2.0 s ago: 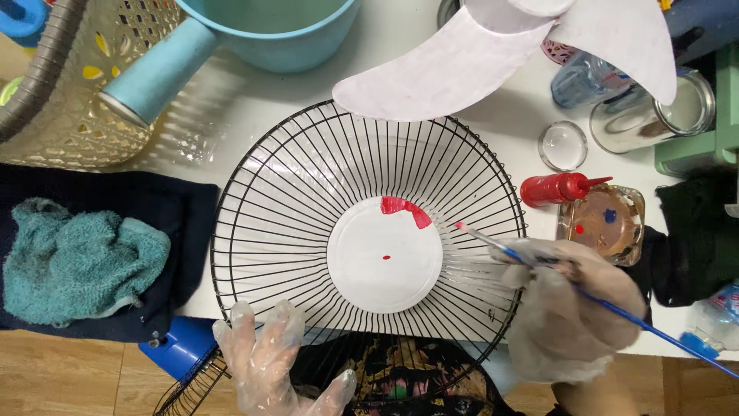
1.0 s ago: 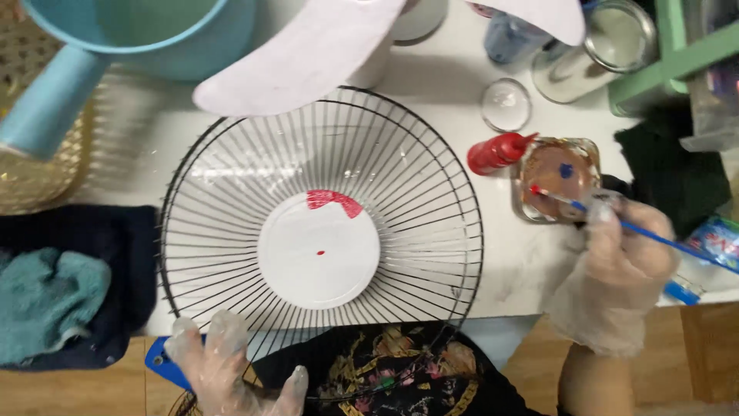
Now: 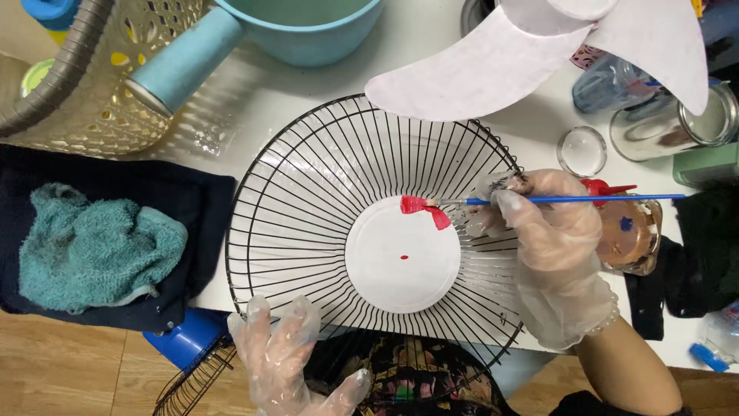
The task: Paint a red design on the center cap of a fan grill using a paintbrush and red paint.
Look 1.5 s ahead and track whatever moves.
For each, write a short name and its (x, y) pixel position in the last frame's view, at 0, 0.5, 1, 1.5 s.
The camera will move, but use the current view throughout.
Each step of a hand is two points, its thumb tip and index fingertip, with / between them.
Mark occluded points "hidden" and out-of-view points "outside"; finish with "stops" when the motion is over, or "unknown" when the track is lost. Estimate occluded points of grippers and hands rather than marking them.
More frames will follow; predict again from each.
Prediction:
blue-handled paintbrush: (557, 199) (561, 200) (532, 192) (534, 196)
right hand: (506, 194)/(519, 192) (507, 191)/(524, 192) (483, 191)/(495, 189) (484, 193)/(496, 187)

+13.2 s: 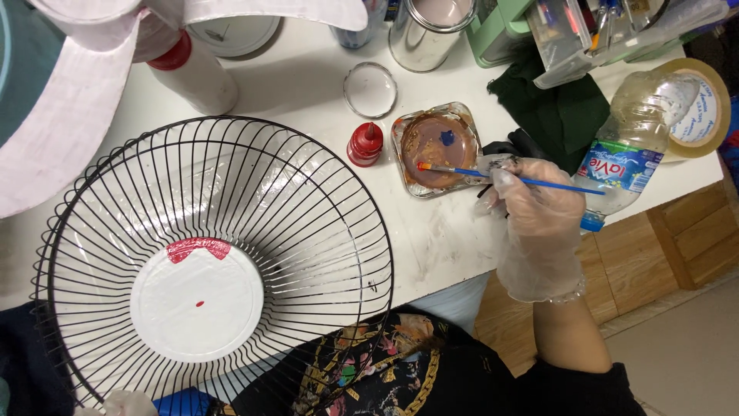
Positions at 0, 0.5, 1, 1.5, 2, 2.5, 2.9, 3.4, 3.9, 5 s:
blue-handled paintbrush: (515, 180) (518, 179) (496, 181) (377, 259) (344, 266) (330, 284) (335, 287) (304, 289) (335, 281) (341, 270)
right hand: (502, 171)/(501, 171) (510, 169)/(511, 173) (519, 158)/(500, 165) (363, 254)/(357, 240) (340, 257)/(318, 239) (318, 271)/(302, 255) (323, 271)/(307, 259) (280, 271)/(284, 260) (320, 267)/(303, 251) (329, 255)/(309, 249)

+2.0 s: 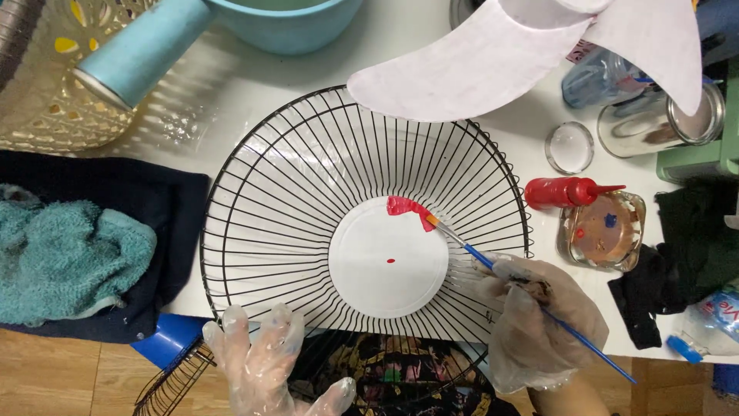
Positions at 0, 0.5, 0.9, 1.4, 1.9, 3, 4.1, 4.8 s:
blue-handled paintbrush: (531, 299) (526, 311) (532, 316) (523, 308) (545, 313) (539, 303) (534, 197) (523, 195)
right hand: (527, 289)/(511, 263) (514, 293)/(504, 272) (519, 295)/(508, 278) (506, 281)/(499, 271) (527, 292)/(517, 271) (522, 283)/(514, 270) (514, 187)/(528, 195) (510, 186)/(520, 188)

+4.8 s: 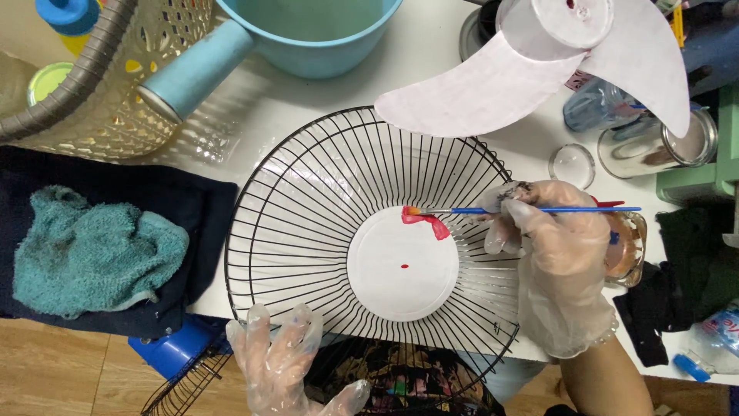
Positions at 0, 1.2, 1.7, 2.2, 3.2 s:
blue-handled paintbrush: (524, 210) (539, 219) (557, 218) (555, 220) (558, 179)
right hand: (512, 202)/(521, 204) (527, 206)/(535, 214) (546, 204)/(551, 215) (541, 208)/(553, 220) (553, 181)/(550, 175)

